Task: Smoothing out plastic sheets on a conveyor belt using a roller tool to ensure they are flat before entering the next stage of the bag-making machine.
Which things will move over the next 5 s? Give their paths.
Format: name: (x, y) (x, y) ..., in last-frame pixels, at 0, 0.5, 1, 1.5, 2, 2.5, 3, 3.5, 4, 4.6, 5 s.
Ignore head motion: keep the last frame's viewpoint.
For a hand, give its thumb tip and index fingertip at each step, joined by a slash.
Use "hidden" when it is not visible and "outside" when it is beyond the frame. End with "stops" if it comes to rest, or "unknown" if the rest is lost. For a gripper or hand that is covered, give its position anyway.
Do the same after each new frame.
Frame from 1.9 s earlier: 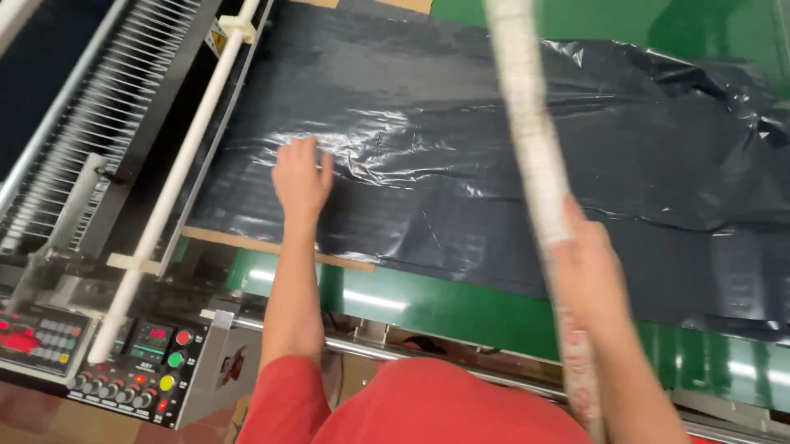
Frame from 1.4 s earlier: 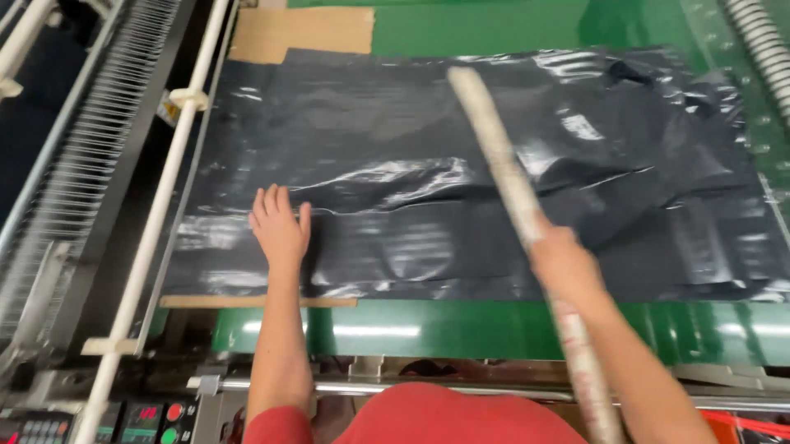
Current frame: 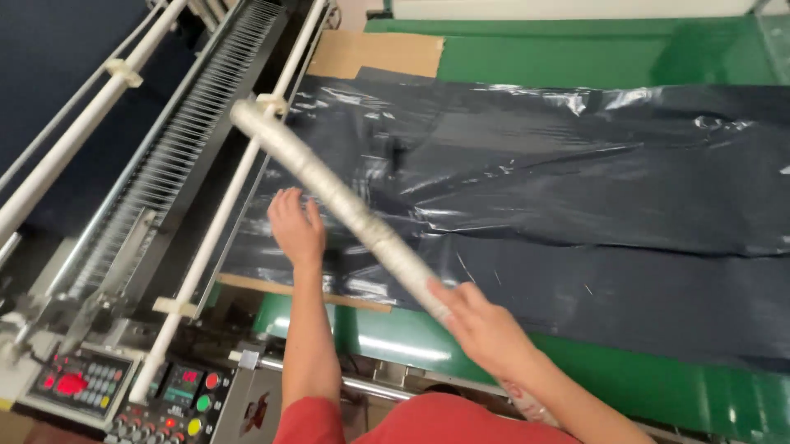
long white wrapped roller stick: (401, 261) (747, 317) (651, 299) (373, 280) (394, 292) (488, 281) (481, 351) (520, 378) (502, 382) stops
dark gray plastic sheet: hidden hidden hidden hidden (365, 176) (365, 176) (365, 176) (365, 176) (365, 176) (463, 211) (464, 209)
dark gray plastic sheet: (327, 185) (362, 186) (366, 191) (451, 274) (451, 274) (451, 274) (451, 274) (451, 274) (438, 270) hidden hidden
left hand: (307, 200)/(299, 192) (419, 251)/(404, 219) (441, 271)/(439, 263) (361, 233)/(356, 223) (361, 225)/(364, 237) (472, 245)/(470, 239) (447, 313)/(424, 299) (433, 396)/(437, 416) (481, 295)/(480, 283) (524, 314)/(545, 275) (533, 273)/(544, 256)
right hand: (449, 318)/(433, 283) (741, 325)/(766, 291) (664, 324)/(669, 284) (408, 330)/(390, 294) outside outside outside/(759, 438) (650, 419)/(616, 377) (501, 236)/(525, 223) (757, 244)/(754, 234) (722, 308)/(732, 306)

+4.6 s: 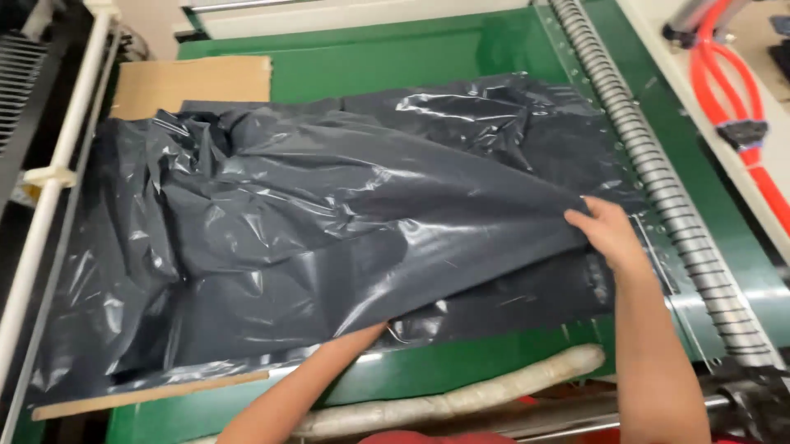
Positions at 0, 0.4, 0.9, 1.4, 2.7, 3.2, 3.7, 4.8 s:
dark gray plastic sheet: (339, 228) (341, 225) (367, 172) (351, 148) (334, 37) (360, 194) (357, 222) (337, 218)
left hand: (403, 331)/(414, 286) (401, 289)/(404, 271) (301, 308)/(302, 308) (242, 300)/(248, 306) (30, 222)/(21, 211) (218, 339)/(214, 325) (333, 370)/(320, 331) (576, 257)/(578, 247)
right hand: (564, 217)/(562, 207) (560, 269)/(569, 261) (505, 86)/(502, 62) unknown

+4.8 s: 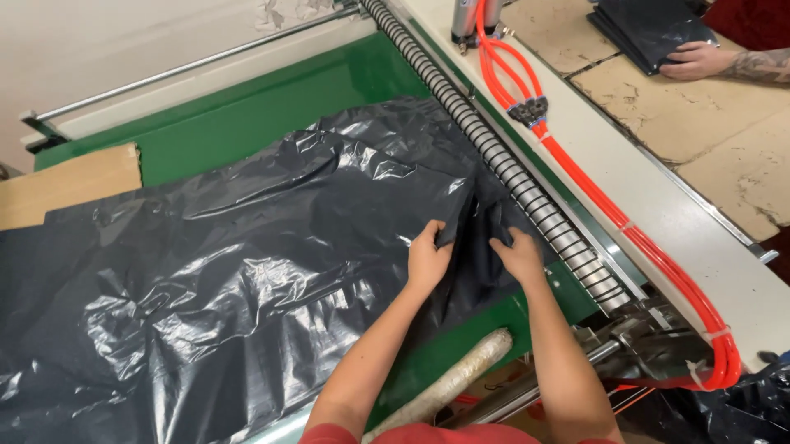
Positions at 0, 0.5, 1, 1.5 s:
dark gray plastic sheet: (247, 271) (234, 282) (203, 311) (224, 304)
left hand: (450, 243)/(450, 233) (438, 237)/(438, 228) (439, 254)/(408, 225) (331, 273)/(342, 284)
right hand: (494, 241)/(504, 236) (491, 233)/(500, 235) (436, 196)/(414, 187) (471, 122)/(453, 118)

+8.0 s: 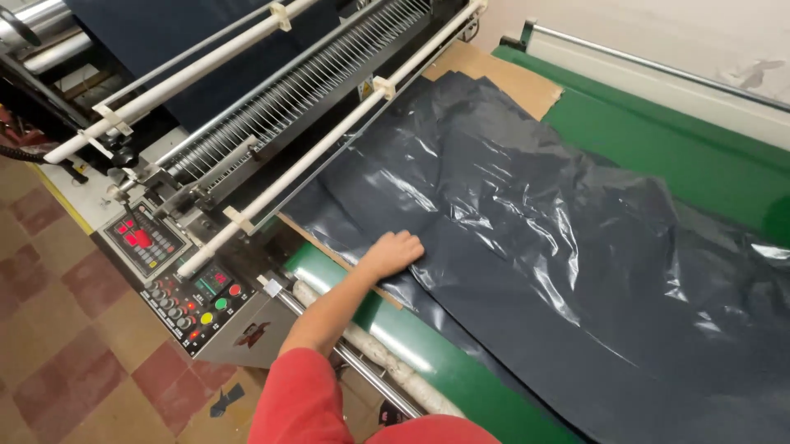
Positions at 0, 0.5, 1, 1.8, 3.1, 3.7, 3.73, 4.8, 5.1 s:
dark gray plastic sheet: (574, 253) (554, 252) (599, 250) (552, 251) (544, 272) (535, 263) (535, 263) (545, 258) (548, 260)
left hand: (412, 248)/(413, 250) (332, 223)/(330, 227) (322, 237)/(318, 237) (406, 289)/(406, 278) (347, 257)/(325, 272) (571, 270)/(565, 240) stops

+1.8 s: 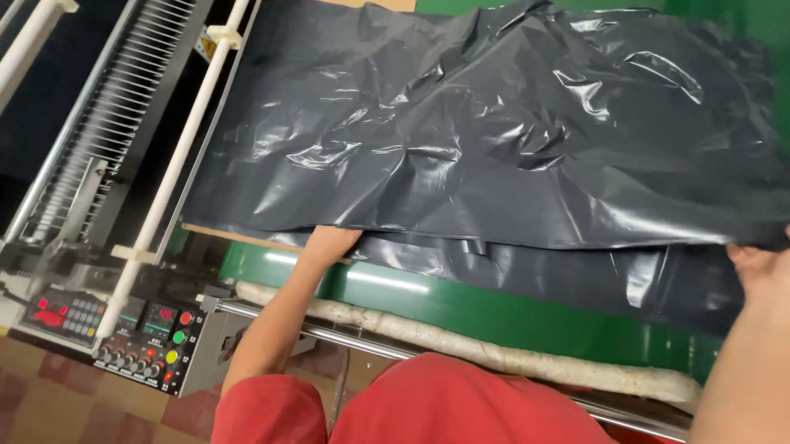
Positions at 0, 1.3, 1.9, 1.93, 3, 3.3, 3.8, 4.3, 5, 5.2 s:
dark gray plastic sheet: (475, 136) (474, 161) (462, 156) (462, 156) (464, 149) (464, 151) (478, 144) stops
left hand: (353, 235)/(348, 225) (280, 232)/(267, 256) (496, 147)/(481, 120) (496, 147)/(481, 121) (497, 145)/(480, 119) (497, 145)/(481, 119) (496, 146)/(481, 119) (499, 145)/(482, 120) (390, 82)/(365, 66) (407, 70)/(388, 52)
right hand: (787, 218)/(767, 207) (750, 312)/(769, 320) (722, 133)/(754, 129) (728, 127)/(758, 124) (553, 150)/(556, 138) (579, 139)/(574, 132) (641, 85)/(665, 48) (696, 129)/(735, 123) (705, 95)/(722, 104) (673, 88)/(679, 84)

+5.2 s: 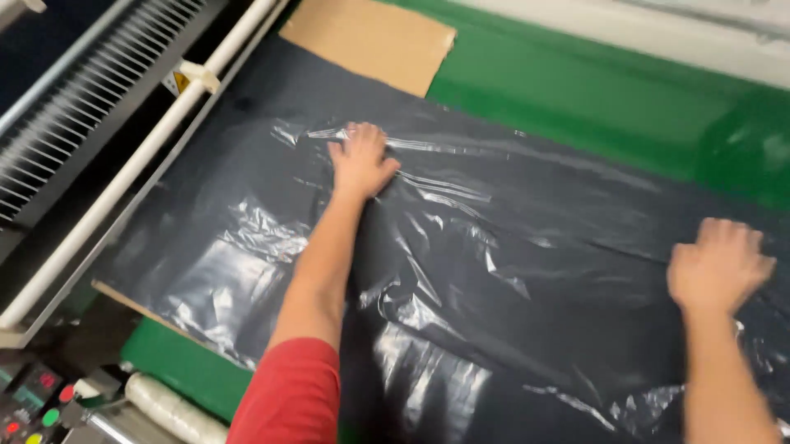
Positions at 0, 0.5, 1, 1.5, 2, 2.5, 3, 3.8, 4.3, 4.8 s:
long white wrapped roller stick: (191, 419) (191, 419) (191, 419) outside outside (265, 384) (292, 330) outside outside outside
left hand: (392, 166)/(376, 141) (311, 209)/(281, 188) (283, 302)/(265, 267) outside (262, 303)/(243, 276) (270, 234)/(265, 213) (249, 221)/(231, 198) (259, 293)/(250, 250) (240, 355)/(227, 322) (70, 415)/(61, 413)
right hand: (684, 260)/(692, 257) (644, 303)/(681, 298) outside outside outside/(447, 434) (301, 416)/(320, 362) (312, 348)/(309, 311) outside outside unknown

